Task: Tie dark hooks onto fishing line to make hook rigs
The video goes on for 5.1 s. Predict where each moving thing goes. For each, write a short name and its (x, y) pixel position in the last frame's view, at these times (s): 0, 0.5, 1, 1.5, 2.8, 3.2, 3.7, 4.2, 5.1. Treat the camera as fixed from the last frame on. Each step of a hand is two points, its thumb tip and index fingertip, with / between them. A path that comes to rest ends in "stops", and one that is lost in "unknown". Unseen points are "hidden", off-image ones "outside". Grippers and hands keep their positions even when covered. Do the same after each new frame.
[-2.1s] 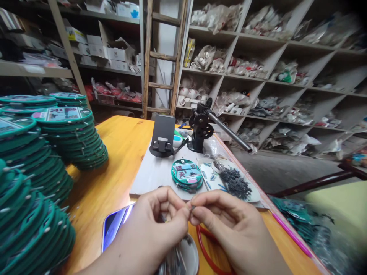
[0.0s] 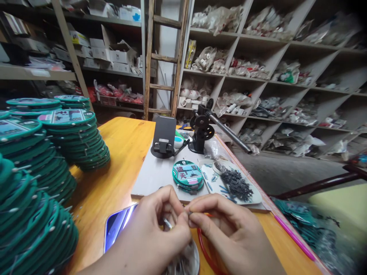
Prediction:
left hand: (188, 213)/(180, 220) (192, 215)/(184, 222) (195, 212)/(186, 223) (194, 210)/(186, 227) (195, 214)/(186, 229) (192, 214)/(186, 227) (191, 213)/(186, 227) (191, 217)/(186, 228) (199, 219)/(186, 230)
right hand: (190, 213)/(188, 216) (189, 212)/(188, 217) (193, 210)/(190, 216) (192, 212)/(189, 217) (194, 207)/(193, 210) (192, 210)/(191, 212) (193, 213)/(194, 215) (192, 214)/(192, 217) (197, 208)/(194, 214)

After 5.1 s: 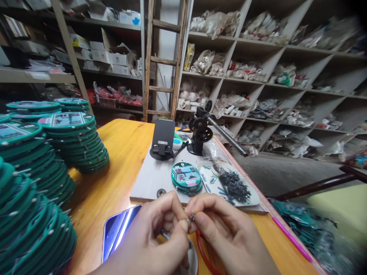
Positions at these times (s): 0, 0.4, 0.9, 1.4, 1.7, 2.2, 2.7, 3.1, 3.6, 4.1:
left hand: (197, 221)/(184, 233) (198, 223)/(183, 232) (203, 216)/(193, 234) (202, 220)/(188, 238) (200, 221)/(187, 239) (198, 223)/(186, 240) (198, 228)/(186, 239) (200, 226)/(186, 236) (197, 226)/(183, 236) (194, 240)/(183, 240)
right hand: (195, 210)/(192, 216) (193, 213)/(190, 220) (199, 209)/(197, 218) (199, 208)/(194, 223) (199, 214)/(194, 229) (199, 218)/(193, 230) (198, 219)/(192, 229) (196, 216)/(190, 227) (198, 212)/(192, 224) (199, 222)/(191, 234)

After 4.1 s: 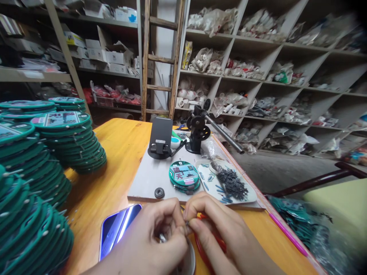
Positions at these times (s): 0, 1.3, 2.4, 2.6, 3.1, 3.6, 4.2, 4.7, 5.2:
bundle of fishing line rigs with gray fittings: (179, 266) (173, 197) (180, 230) (181, 257) (180, 251) (182, 256) (182, 253) (181, 254) (181, 258)
left hand: (191, 238)/(180, 238) (165, 177)/(166, 181) (190, 201)/(179, 202) (202, 212)/(191, 219) (198, 207)/(187, 220) (206, 211)/(193, 223) (200, 208)/(190, 222) (199, 209)/(188, 218) (200, 210)/(187, 221)
right hand: (197, 220)/(189, 232) (181, 248)/(173, 253) (203, 202)/(198, 207) (202, 201)/(198, 209) (197, 206)/(195, 211) (195, 201)/(196, 212) (196, 200)/(198, 213) (195, 201)/(197, 215) (194, 205)/(196, 218)

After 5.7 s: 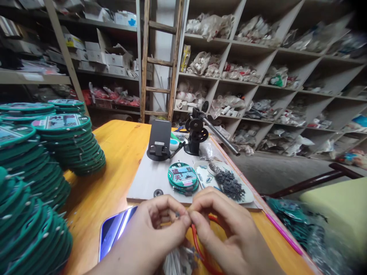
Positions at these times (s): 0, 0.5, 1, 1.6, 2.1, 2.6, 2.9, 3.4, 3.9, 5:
bundle of fishing line rigs with gray fittings: (179, 260) (174, 257) (175, 258) (175, 258) (175, 258) (173, 258) (172, 257) (172, 256) (171, 258) (172, 261)
small dark hook: hidden (191, 208) (191, 219) (191, 210) (189, 209) (186, 207) (185, 209) (183, 209) stops
left hand: (196, 216)/(185, 226) (191, 206)/(180, 221) (194, 214)/(178, 224) (193, 209)/(183, 226) (195, 207)/(180, 225) (192, 209)/(177, 223) (193, 211)/(177, 222) (191, 207)/(176, 219) (189, 212)/(175, 222) (186, 215)/(176, 222)
right hand: (195, 214)/(192, 226) (190, 208)/(192, 203) (191, 210)/(192, 214) (188, 209)/(195, 207) (189, 207)/(199, 206) (187, 204)/(198, 207) (186, 205)/(196, 206) (183, 208)/(194, 204) (183, 209)/(197, 204) (186, 211)/(199, 211)

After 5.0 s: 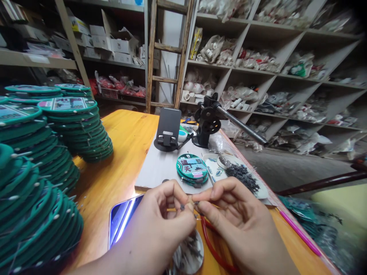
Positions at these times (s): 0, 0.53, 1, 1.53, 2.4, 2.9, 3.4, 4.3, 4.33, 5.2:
bundle of fishing line rigs with gray fittings: (185, 252) (185, 251) (192, 249) (188, 252) (189, 252) (190, 251) stops
small dark hook: (196, 203) (197, 201) (205, 198) (198, 203) (196, 203) hidden hidden hidden hidden hidden
left hand: (198, 207)/(187, 213) (198, 205)/(187, 213) (202, 204)/(195, 224) (211, 212)/(194, 223) (208, 214)/(194, 225) (204, 215)/(191, 222) (199, 214)/(192, 220) (201, 209)/(191, 221) (202, 209)/(192, 221) (202, 204)/(192, 219)
right hand: (199, 203)/(214, 204) (200, 198)/(214, 197) (206, 192)/(216, 192) (201, 201)/(212, 205) (199, 205)/(209, 210) (200, 212)/(208, 215) (201, 210)/(212, 213) (201, 207)/(215, 213) (201, 207)/(216, 213) (201, 205)/(213, 211)

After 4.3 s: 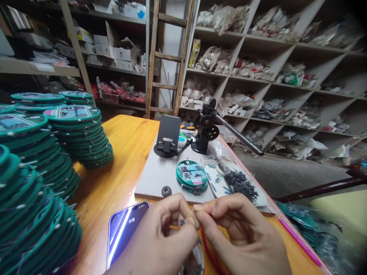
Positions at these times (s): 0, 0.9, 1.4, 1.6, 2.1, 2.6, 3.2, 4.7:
left hand: (202, 218)/(192, 230) (202, 213)/(192, 228) (204, 214)/(194, 229) (202, 215)/(192, 232) (205, 216)/(195, 229) (205, 221)/(195, 231) (203, 225)/(194, 233) (207, 213)/(196, 232)
right hand: (201, 215)/(216, 222) (201, 213)/(213, 220) (202, 215)/(213, 219) (201, 217)/(212, 223) (203, 215)/(212, 219) (204, 216)/(211, 218) (202, 216)/(208, 218) (204, 214)/(215, 218)

